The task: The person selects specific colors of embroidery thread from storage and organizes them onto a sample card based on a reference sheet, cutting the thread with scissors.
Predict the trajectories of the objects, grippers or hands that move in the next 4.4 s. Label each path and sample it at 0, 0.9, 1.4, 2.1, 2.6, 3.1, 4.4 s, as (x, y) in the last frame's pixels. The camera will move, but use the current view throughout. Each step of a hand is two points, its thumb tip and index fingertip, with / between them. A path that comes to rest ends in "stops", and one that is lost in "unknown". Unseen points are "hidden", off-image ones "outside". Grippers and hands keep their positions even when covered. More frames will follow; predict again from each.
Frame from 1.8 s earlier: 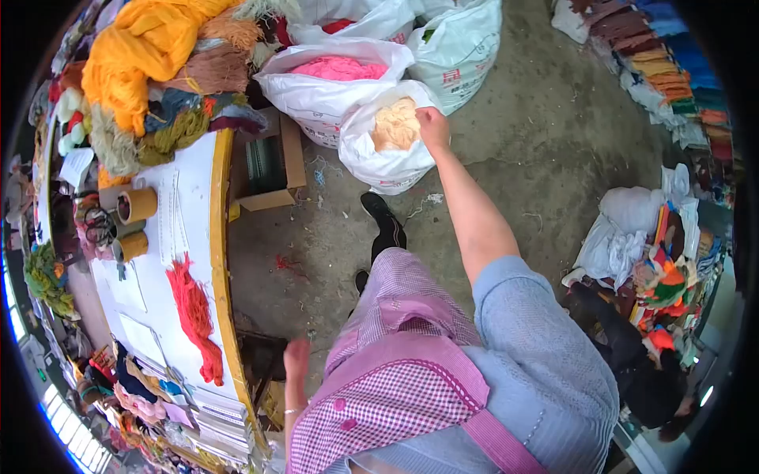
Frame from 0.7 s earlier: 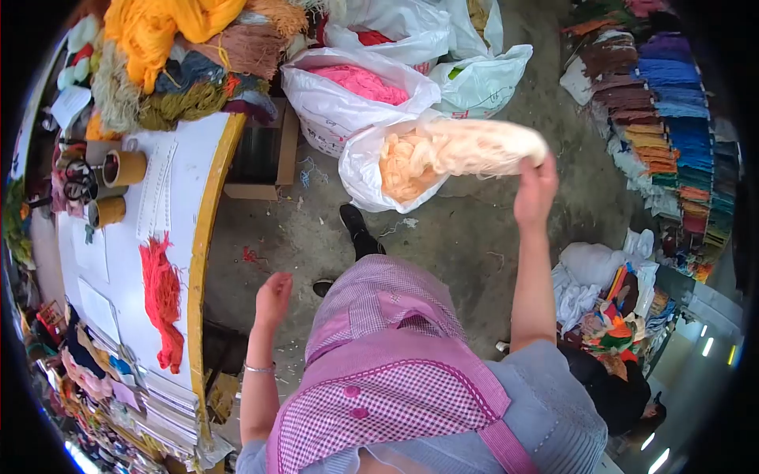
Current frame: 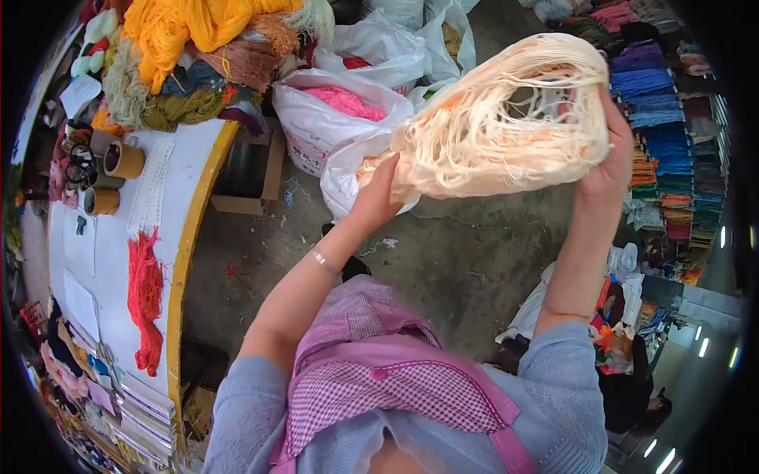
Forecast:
pale peach thread skein: (504, 124) (606, 92) (566, 226) (167, 384) (163, 417) (171, 361) (168, 421)
left hand: (395, 192)/(392, 161) (379, 171)/(384, 166) (324, 182)/(324, 134) (129, 387)/(80, 373) (176, 440)/(105, 430) (146, 428)/(120, 416) outside

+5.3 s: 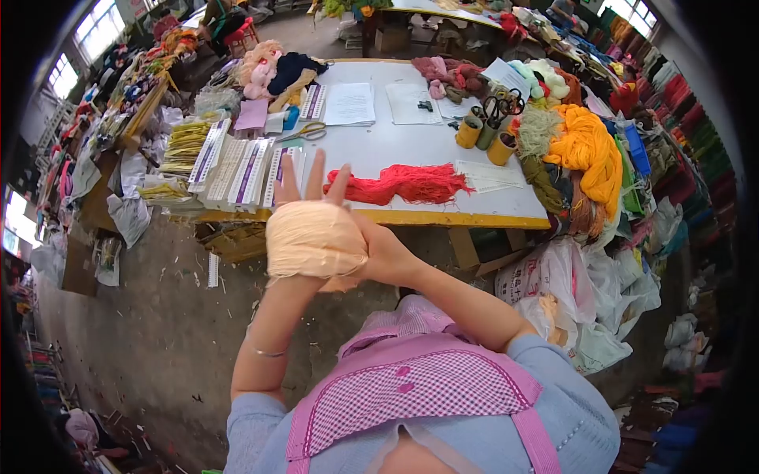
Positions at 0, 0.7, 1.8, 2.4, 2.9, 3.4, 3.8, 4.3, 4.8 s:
pale peach thread skein: (314, 243) (242, 207) (142, 210) (128, 253) (159, 279) (170, 270) (175, 266) (213, 266) (143, 301)
large scissors with gold and grey handles: (304, 133) (304, 133) (244, 187) (174, 245) (185, 266) (194, 253) (195, 245) (248, 149) (339, 152)
left hand: (352, 220)/(350, 166) (217, 228)/(230, 219) (102, 206)/(116, 189) (133, 228)/(112, 219) (149, 270)/(167, 255) (167, 251)/(187, 235) (179, 244)/(194, 226) (191, 263)/(201, 257) (104, 314)/(110, 315)
right hand: (334, 269)/(330, 220) (318, 149)/(319, 141) (255, 218)/(252, 198) (198, 218)/(183, 297) (206, 263)/(234, 292) (208, 251)/(234, 286) (209, 233)/(235, 279) (258, 153)/(273, 177) (341, 168)/(349, 160)

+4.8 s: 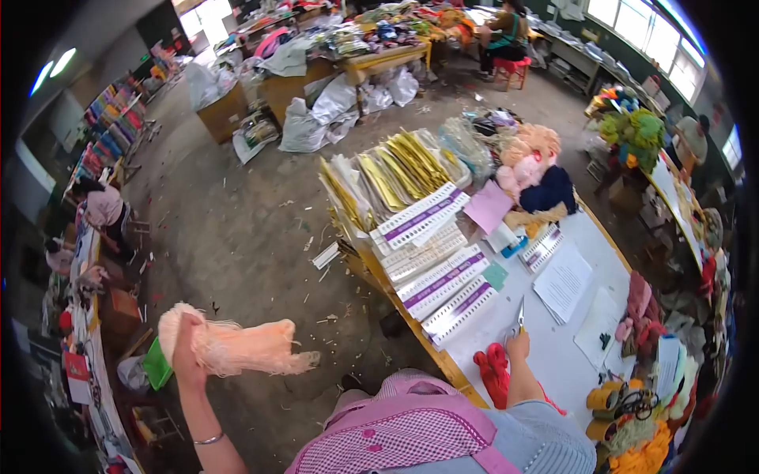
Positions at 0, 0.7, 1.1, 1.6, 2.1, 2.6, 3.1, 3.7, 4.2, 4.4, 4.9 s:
pale peach thread skein: (237, 346) (107, 268) (98, 185) (97, 175) (143, 167) (123, 137) (121, 130) (120, 123) stops
left hand: (183, 318)/(190, 325) (91, 236)/(98, 243) (81, 168)/(83, 178) (59, 140)/(61, 136) (148, 173)/(153, 172) (112, 139)/(124, 131) (121, 125)/(128, 125) (122, 120)/(124, 119) (120, 119)/(123, 118) (118, 119)/(122, 118) (115, 124)/(116, 123)
right hand: (507, 336)/(518, 335) (440, 315)/(446, 315) (336, 268)/(341, 268) (138, 182)/(139, 197) (141, 158)/(139, 166) (125, 135)/(127, 142) (126, 126)/(127, 127) (126, 118)/(126, 119) (125, 115)/(124, 117) stops

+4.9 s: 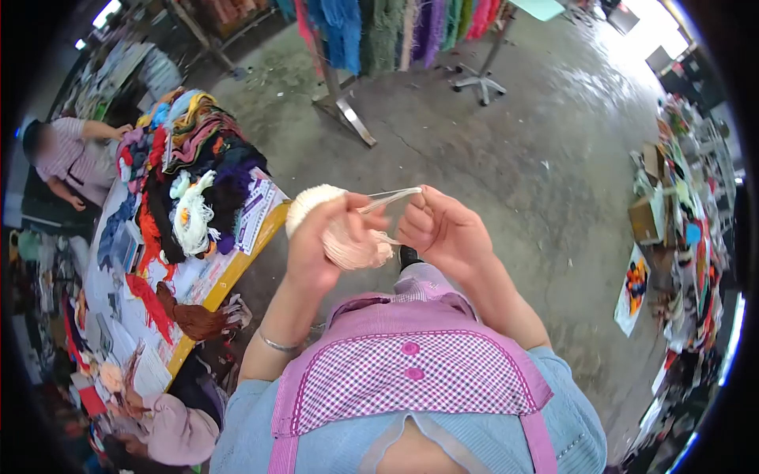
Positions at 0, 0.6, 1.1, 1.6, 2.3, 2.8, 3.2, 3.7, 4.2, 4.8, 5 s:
pale peach thread skein: (332, 225) (298, 123) (233, 40) (210, 26) (192, 5) (182, 8) (181, 10) (176, 9) (179, 24) (177, 41) outside
thin bunch of pale peach strands: (395, 196) (439, 61) (388, 19) (244, 0) outside outside outside outside outside outside outside
left hand: (341, 203)/(364, 202) (248, 102)/(249, 106) (208, 30)/(231, 24) (216, 17)/(222, 15) outside (190, 0)/outside (189, 3)/outside (185, 2)/(185, 1) (158, 34)/(160, 32) (163, 42)/(175, 38) outside
right hand: (427, 197)/(422, 208) (544, 50)/(552, 55) (348, 27)/(343, 35) (229, 8)/(227, 14) outside/(206, 2) outside outside outside/(184, 3) outside outside outside

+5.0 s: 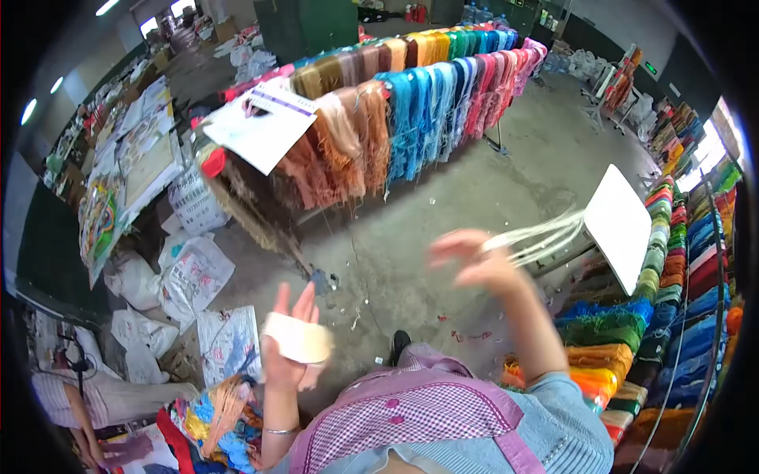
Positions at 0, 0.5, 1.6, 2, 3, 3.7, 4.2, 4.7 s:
pale peach thread skein: (298, 339) (427, 162) (452, 76) (409, 80) (367, 104) (377, 94) (381, 75) (381, 75)
thin bunch of pale peach strands: (534, 238) (509, 168) (460, 49) (447, 28) (393, 74) (398, 74) (383, 67) (377, 68)
left hand: (251, 329)/(277, 282) (443, 198)/(408, 108) (379, 69)/(374, 72) (376, 90)/(379, 97) (376, 132)/(377, 136) (352, 112)/(345, 116) (368, 34)/(372, 39) (394, 40)/(398, 48)
right hand: (455, 287)/(437, 245) (474, 188)/(461, 175) (483, 49)/(482, 56) (426, 26)/(426, 33) (379, 74)/(377, 69) (382, 77)/(387, 74) (364, 68)/(361, 66) (356, 93)/(348, 99)

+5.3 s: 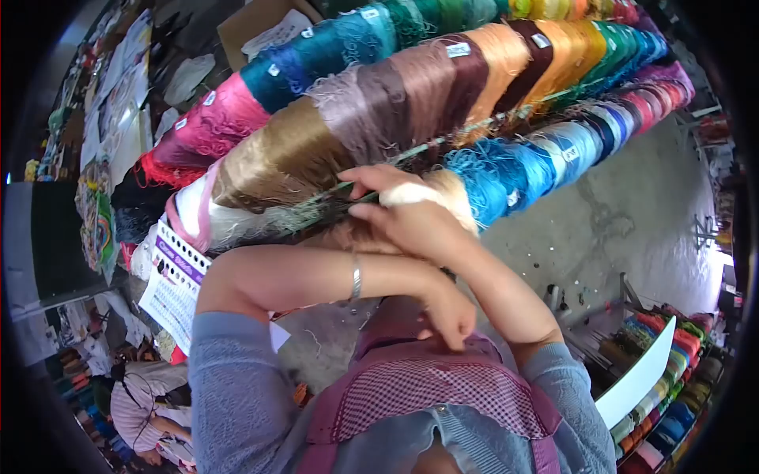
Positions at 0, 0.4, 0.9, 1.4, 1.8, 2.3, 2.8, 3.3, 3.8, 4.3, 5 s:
pale peach thread skein: (448, 187) (453, 235) (412, 225) (411, 215) (411, 215) (399, 205) (432, 228) (432, 228) (432, 228) (434, 223) (428, 235)
thin bunch of pale peach strands: (421, 196) (555, 281) (455, 252) (473, 255) (477, 264) (482, 275) (486, 287) (488, 270) (489, 251) (512, 217) (492, 207)
left hand: (459, 354)/(438, 344) (459, 207)/(450, 196) (461, 255)/(469, 250) (421, 245)/(426, 230) (398, 264)/(403, 247) (400, 288)/(403, 276) (403, 284)/(402, 275) (431, 283)/(426, 270) (449, 283)/(446, 273) (436, 243)/(436, 224) (422, 234)/(421, 219)
right hand: (360, 207)/(347, 188) (532, 256)/(519, 269) (423, 254)/(436, 241) (435, 266)/(452, 238) (436, 268)/(438, 262) (404, 232)/(403, 222) (515, 290)/(510, 291) (479, 235)/(472, 248) (475, 245)/(464, 246) (476, 235)/(471, 208) (459, 237)/(457, 221)

